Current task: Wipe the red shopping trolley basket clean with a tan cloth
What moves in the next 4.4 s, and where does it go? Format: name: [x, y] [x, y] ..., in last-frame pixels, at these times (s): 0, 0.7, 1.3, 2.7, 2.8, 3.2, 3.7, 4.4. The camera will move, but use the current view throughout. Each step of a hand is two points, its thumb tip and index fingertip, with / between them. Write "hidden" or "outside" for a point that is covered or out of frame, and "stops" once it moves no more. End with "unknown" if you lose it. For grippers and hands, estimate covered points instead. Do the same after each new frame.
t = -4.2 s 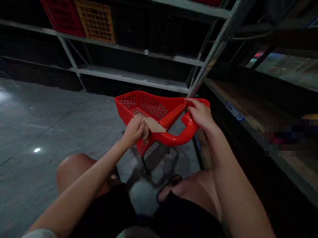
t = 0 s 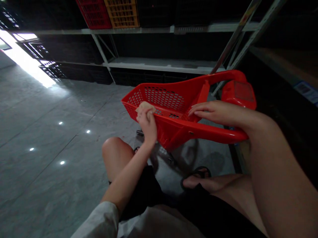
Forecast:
red shopping trolley: hidden [179, 107] [194, 109] [200, 109] [201, 106] [201, 108] [200, 104] [202, 108]
tan cloth: [146, 108] [142, 101] [192, 103] [191, 131] [199, 112] [186, 142] [192, 127] [195, 113]
left hand: [151, 111]/[153, 110] [144, 105]/[144, 99] [188, 110]/[190, 112] [192, 131]/[193, 127] [197, 121]/[198, 114] [187, 142]/[189, 139] [185, 124]/[189, 119] [189, 118]/[193, 113]

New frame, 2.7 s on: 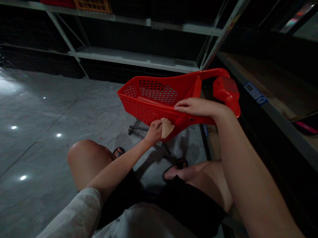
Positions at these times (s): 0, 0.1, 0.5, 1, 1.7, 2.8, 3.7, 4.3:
red shopping trolley: [171, 106] [172, 103] [172, 105] [172, 100] [175, 105] [179, 109] stops
tan cloth: [166, 127] [172, 108] [164, 137] [168, 123] [169, 110] hidden [134, 116] [138, 134]
left hand: [168, 128]/[169, 123] [171, 118]/[172, 111] [164, 138]/[166, 135] [161, 121]/[165, 116] [164, 114]/[168, 110] unknown
right hand: [174, 108]/[172, 111] [174, 103]/[174, 112] [177, 95]/[176, 110] [158, 101]/[163, 108] [173, 104]/[174, 112] [162, 108]/[163, 116] [159, 111]/[160, 116] [159, 115]/[160, 118]

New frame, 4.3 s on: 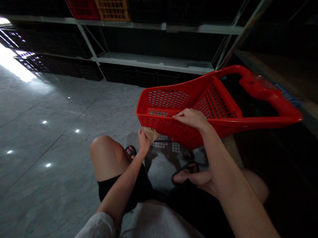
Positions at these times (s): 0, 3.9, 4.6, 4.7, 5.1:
tan cloth: [151, 134] [145, 106] [151, 106] [154, 105] hidden
left hand: [146, 135]/[148, 131] [145, 107]/[145, 101] [152, 115]/[157, 111] [154, 116]/[160, 113] [156, 128]/[155, 130]

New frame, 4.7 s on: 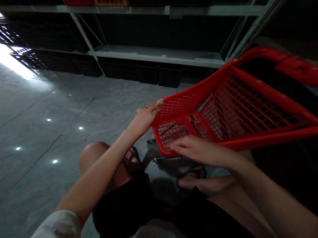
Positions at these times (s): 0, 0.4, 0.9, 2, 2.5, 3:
red shopping trolley: [217, 114] [212, 114] [210, 117] [213, 116] [214, 116] [215, 122]
left hand: [158, 117]/[165, 114] [160, 132]/[160, 134] [163, 148]/[163, 152] [160, 142]/[158, 145] [159, 143]/[157, 149] [156, 139]/[154, 146]

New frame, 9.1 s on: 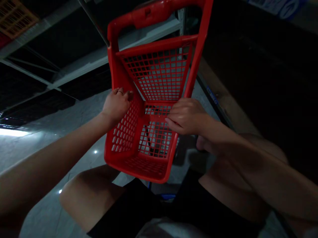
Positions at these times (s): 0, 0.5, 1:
tan cloth: [129, 97] [133, 116] [131, 115]
left hand: [129, 105]/[136, 98] [133, 123]/[139, 120] [134, 123]/[139, 124]
right hand: [166, 118]/[171, 122] [171, 119]/[177, 125] [168, 120]/[175, 125]

